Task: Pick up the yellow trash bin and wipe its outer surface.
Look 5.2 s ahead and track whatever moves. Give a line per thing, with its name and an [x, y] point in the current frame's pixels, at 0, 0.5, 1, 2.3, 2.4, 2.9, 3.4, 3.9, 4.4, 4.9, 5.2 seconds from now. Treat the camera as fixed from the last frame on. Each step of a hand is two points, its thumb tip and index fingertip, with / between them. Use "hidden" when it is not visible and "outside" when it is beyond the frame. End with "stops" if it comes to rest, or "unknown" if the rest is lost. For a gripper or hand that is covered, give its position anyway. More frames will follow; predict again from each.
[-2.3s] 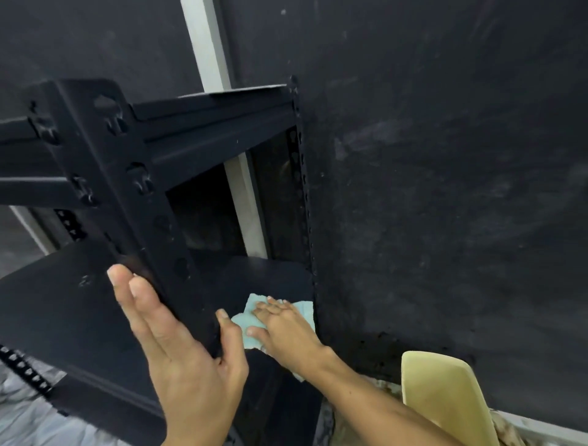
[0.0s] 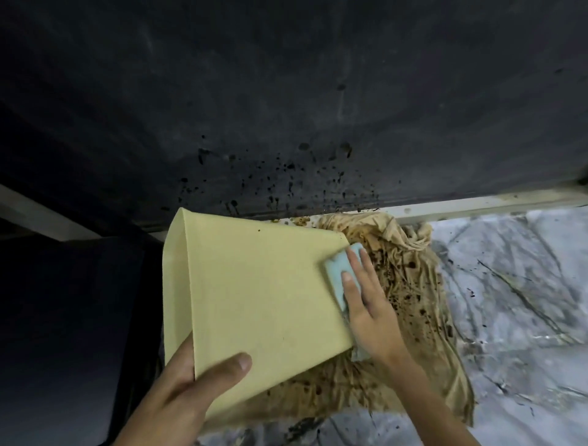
light blue rag: [347, 285] [318, 261] [315, 259] [396, 293] [424, 294] [452, 301] [395, 255] [308, 262] [402, 268] [528, 253] [442, 293]
yellow trash bin: [253, 303] [257, 301] [262, 298] [309, 270] [328, 261] [320, 289] [318, 295] [326, 296] [311, 310] [323, 279] [312, 294]
right hand: [345, 274]/[347, 246] [300, 242]/[301, 212] [297, 239]/[303, 212] [405, 273]/[395, 291] [440, 272]/[419, 286] [461, 274]/[431, 269] [374, 243]/[377, 214] [289, 262]/[288, 224] [395, 251]/[390, 235] [559, 219]/[509, 245] [450, 250]/[412, 268]

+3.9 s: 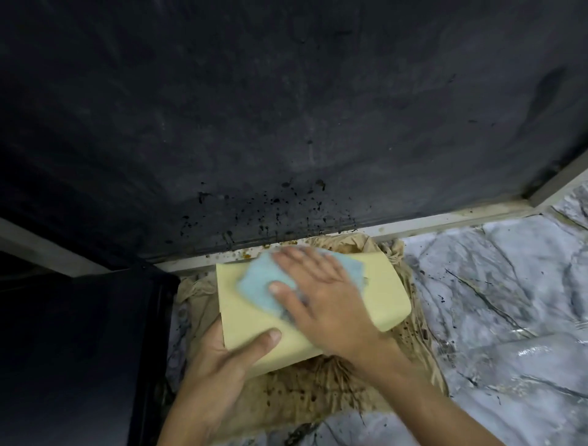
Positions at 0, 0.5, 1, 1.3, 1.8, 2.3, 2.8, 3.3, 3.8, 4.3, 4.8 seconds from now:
light blue rag: [294, 282] [372, 284] [456, 266] [389, 299] [346, 277] [339, 275] [377, 320] [426, 299] [282, 277] [370, 267] [353, 270]
yellow trash bin: [308, 308] [299, 321] [304, 295] [298, 308] [292, 305] [294, 306] [296, 317] [307, 303] [317, 306] [300, 313] [293, 309]
left hand: [283, 341]/[274, 309] [253, 283]/[258, 291] [285, 343]/[277, 329] [278, 342]/[271, 307] [284, 343]/[274, 301] [284, 344]/[275, 303] [281, 343]/[278, 316] [280, 291]/[290, 282] [294, 305]/[280, 267] [276, 316]/[275, 297] [268, 314]/[266, 292]
right hand: [279, 283]/[277, 252] [368, 269]/[363, 256] [478, 239]/[451, 260] [397, 267]/[372, 283] [332, 267]/[336, 242] [325, 262]/[329, 240] [377, 316]/[376, 293] [440, 280]/[424, 297] [264, 273]/[253, 249] [352, 259]/[356, 239] [331, 267]/[330, 241]

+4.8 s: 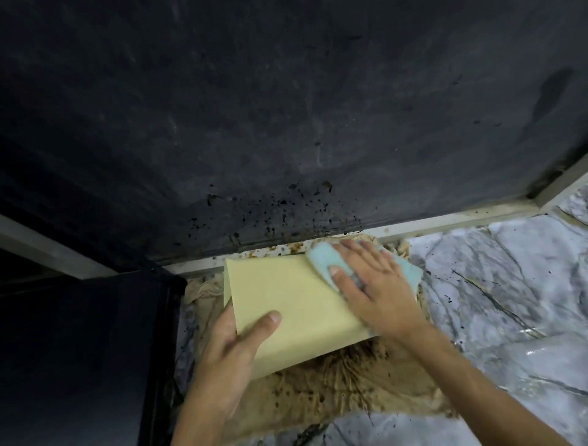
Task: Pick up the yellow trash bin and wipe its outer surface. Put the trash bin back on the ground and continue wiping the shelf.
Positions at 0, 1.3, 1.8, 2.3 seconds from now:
light blue rag: [358, 269] [389, 255] [352, 221] hidden
yellow trash bin: [301, 308] [290, 292] hidden hidden
left hand: [276, 314]/[273, 292] [272, 348]/[321, 336] unknown
right hand: [337, 267]/[335, 241] [403, 264]/[398, 230] [399, 214]/[360, 191] unknown

